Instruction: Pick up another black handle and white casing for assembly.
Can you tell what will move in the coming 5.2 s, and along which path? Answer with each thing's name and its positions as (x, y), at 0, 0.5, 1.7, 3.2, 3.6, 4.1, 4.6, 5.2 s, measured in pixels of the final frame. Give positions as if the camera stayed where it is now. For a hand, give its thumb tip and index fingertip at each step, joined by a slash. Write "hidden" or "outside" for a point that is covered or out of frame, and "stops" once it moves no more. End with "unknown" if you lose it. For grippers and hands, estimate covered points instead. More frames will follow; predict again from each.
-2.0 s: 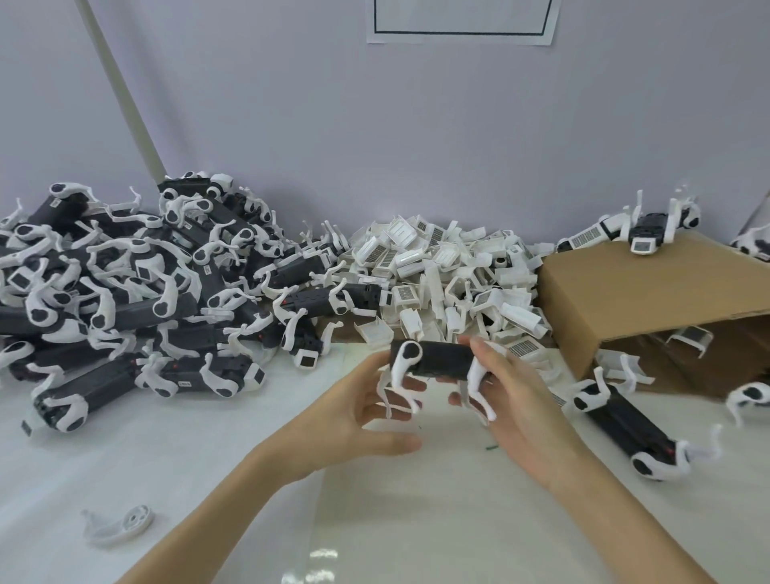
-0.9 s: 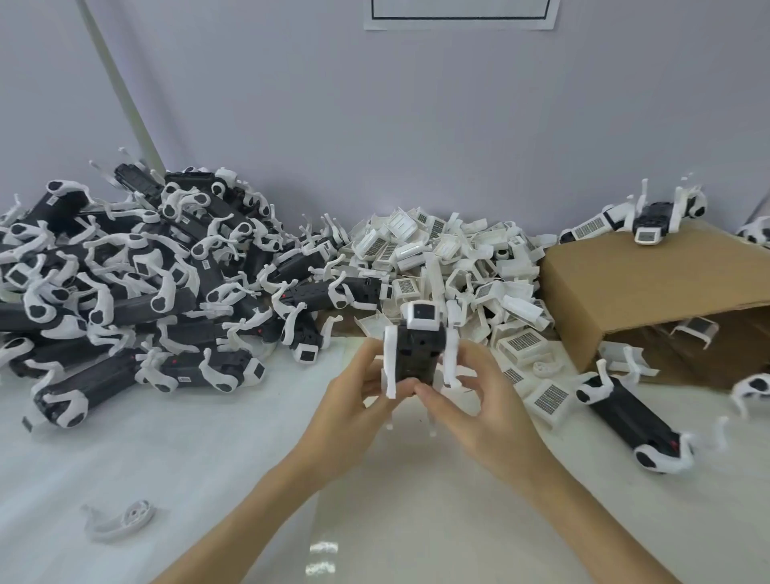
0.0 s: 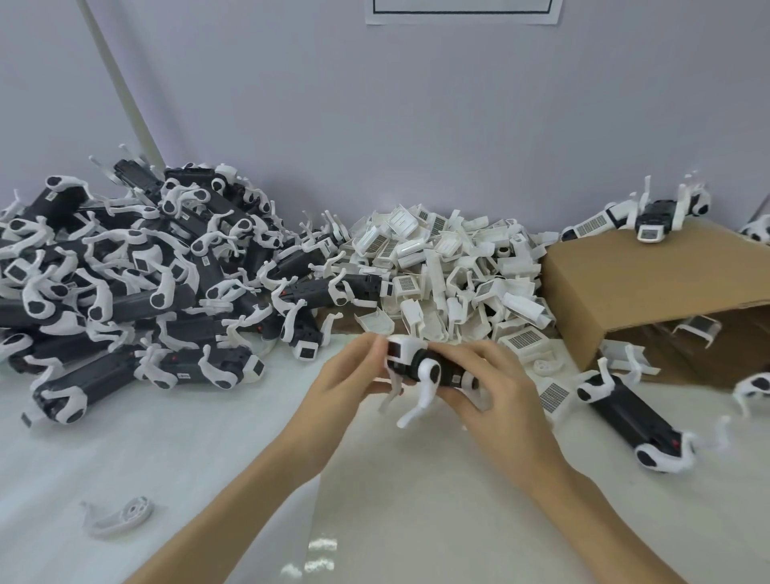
black toy body with white legs: (431, 366) (423, 379) (412, 365) (394, 390) stops
white casing with grid pattern: (525, 343) (525, 343) (525, 343) (481, 321) (433, 352) (476, 353) (436, 388) (402, 371)
left hand: (384, 337)/(407, 350) (403, 414)/(396, 342) (385, 352)/(393, 336) (367, 348)/(369, 375) (370, 349)/(370, 375) (371, 348)/(372, 373) (376, 348)/(377, 376) (349, 338)/(382, 368)
right hand: (435, 386)/(432, 343) (427, 418)/(433, 341) (430, 373)/(436, 340) (513, 339)/(503, 310) (460, 346)/(454, 357) (506, 328)/(489, 345) (448, 354)/(445, 362) (418, 390)/(416, 348)

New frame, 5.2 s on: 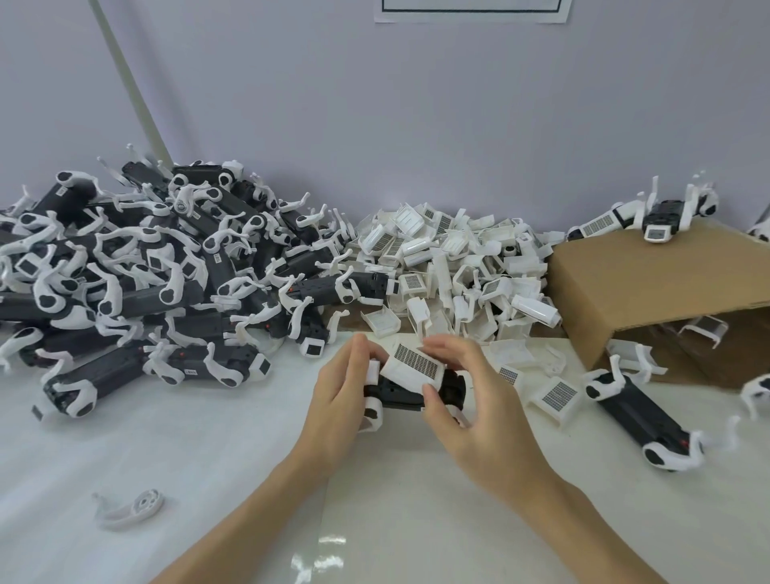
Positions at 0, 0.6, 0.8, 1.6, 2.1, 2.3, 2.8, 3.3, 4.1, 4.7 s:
black toy body with white legs: (407, 390) (405, 388) (410, 390) (423, 383) (419, 387) (420, 388) (422, 390) (423, 397) (426, 374) (428, 377)
white casing with grid pattern: (413, 367) (408, 380) (416, 386) (425, 388) (423, 393) (423, 394) (425, 398) (426, 402) (427, 362) (429, 365)
left hand: (359, 335)/(390, 364) (378, 340)/(389, 362) (404, 355)/(394, 366) (415, 392)/(421, 341) (418, 396)/(416, 364) (416, 391)/(418, 363) (415, 388)/(419, 365) (417, 417)/(421, 369) (425, 395)/(419, 348) (416, 384)/(413, 348)
right hand: (427, 387)/(426, 344) (412, 410)/(406, 373) (413, 402)/(406, 377) (424, 404)/(427, 369) (432, 403)/(423, 375) (429, 405)/(425, 372) (428, 398)/(428, 378) (419, 421)/(423, 382) (438, 384)/(443, 353) (436, 391)/(428, 343)

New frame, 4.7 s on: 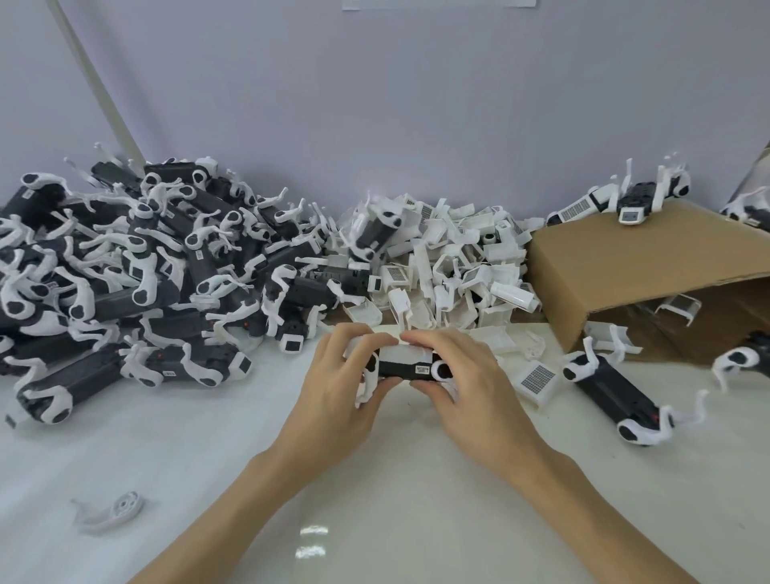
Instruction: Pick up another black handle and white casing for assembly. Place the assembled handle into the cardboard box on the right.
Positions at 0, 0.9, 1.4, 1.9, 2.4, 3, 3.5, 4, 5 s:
black toy body with white legs: (407, 366) (402, 368) (426, 370) (411, 366) (396, 357) (768, 210) hidden hidden hidden
white casing with grid pattern: (405, 354) (405, 374) (435, 369) (429, 368) (401, 346) hidden hidden hidden hidden
black toy body with white legs: (307, 293) (307, 293) (307, 293) (307, 293) (307, 293) (307, 293) (303, 286) (365, 273) (403, 333)
left hand: (396, 374)/(391, 338) (400, 369)/(389, 341) (411, 379)/(401, 330) (442, 398)/(405, 326) (369, 329)/(356, 300) (376, 363)/(383, 355) (357, 306)/(351, 296) (366, 286)/(367, 252) (376, 336)/(367, 312)
right hand: (415, 380)/(406, 333) (409, 374)/(415, 319) (445, 347)/(421, 322) (438, 347)/(403, 337) (396, 372)/(401, 339) (527, 294)/(504, 267) (482, 326)/(454, 320) (474, 332)/(448, 328) (452, 333)/(420, 320)

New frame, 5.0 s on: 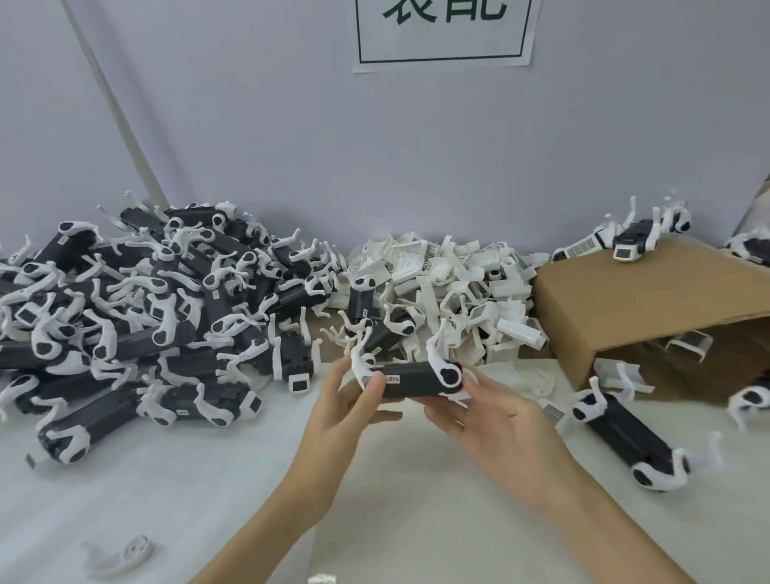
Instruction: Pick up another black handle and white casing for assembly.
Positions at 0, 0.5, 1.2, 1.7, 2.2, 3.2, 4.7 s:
black toy body with white legs: (409, 379) (418, 389) (423, 384) (416, 396) (420, 386) (425, 396) (421, 403)
left hand: (384, 377)/(375, 351) (396, 395)/(397, 368) (392, 387)/(400, 376) (414, 424)/(411, 378) (399, 412)/(408, 377) (406, 387)/(400, 378) (420, 406)/(418, 374)
right hand: (458, 374)/(427, 359) (438, 387)/(429, 368) (450, 376)/(435, 360) (436, 378)/(428, 378) (410, 411)/(416, 375) (416, 412)/(421, 364) (447, 403)/(421, 381)

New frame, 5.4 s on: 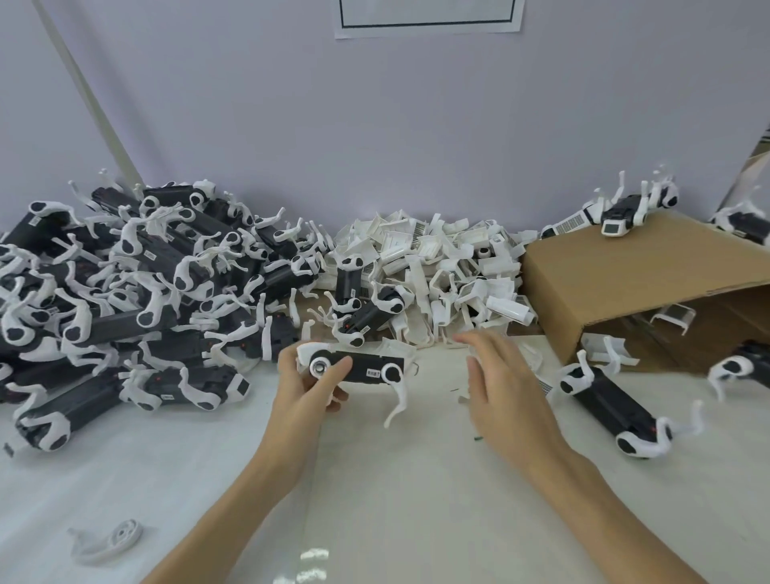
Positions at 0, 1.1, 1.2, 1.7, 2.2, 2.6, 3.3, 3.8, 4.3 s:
black toy body with white legs: (359, 367) (387, 383) (387, 383) (386, 382) (399, 388) stops
white casing with grid pattern: hidden (449, 345) (453, 348) (452, 339) (464, 350) (412, 371) (406, 380) (403, 376) (400, 374)
left hand: (351, 362)/(332, 349) (373, 383)/(356, 361) (371, 383)/(356, 360) (374, 381)/(356, 361) (390, 384)/(368, 361) (382, 379)/(371, 360) (382, 382)/(376, 360) (400, 396)/(398, 360) (393, 392)/(392, 354)
right hand: (477, 366)/(457, 340) (468, 333)/(451, 336) (475, 334)/(454, 326) (462, 336)/(449, 329) (432, 343)/(459, 338) (411, 373)/(402, 357) (396, 402)/(399, 370) (402, 397)/(405, 358) (409, 405)/(402, 351)

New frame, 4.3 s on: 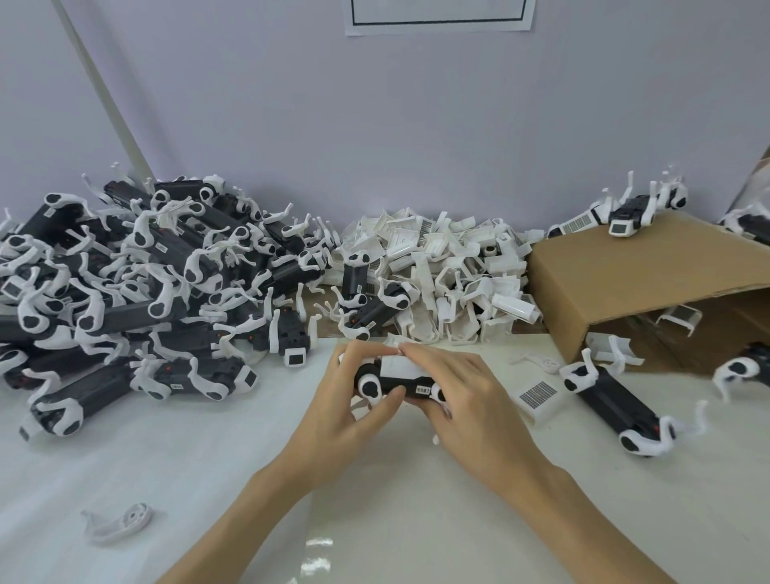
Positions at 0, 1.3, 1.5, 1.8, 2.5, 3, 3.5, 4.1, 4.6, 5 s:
black toy body with white legs: (403, 382) (407, 385) (408, 390) (416, 363) (404, 395) (406, 395) (409, 394) (400, 387) (402, 390) (402, 396)
white casing with grid pattern: (405, 367) (409, 369) (418, 388) (415, 370) (407, 401) (409, 400) (412, 399) (404, 392) (404, 395) (404, 402)
left hand: (398, 385)/(398, 348) (401, 390)/(401, 355) (404, 403)/(412, 374) (406, 407)/(385, 330) (396, 395)/(398, 374) (398, 402)/(393, 374) (402, 400)/(396, 374) (392, 393)/(395, 366) (395, 401)/(396, 365) (398, 415)/(403, 371)
right hand: (414, 399)/(408, 345) (405, 399)/(410, 357) (428, 372)/(406, 363) (417, 377)/(421, 345) (405, 401)/(406, 371) (407, 402)/(401, 368) (407, 406)/(407, 380) (399, 406)/(408, 373) (402, 407)/(410, 380) (403, 420)/(409, 378)

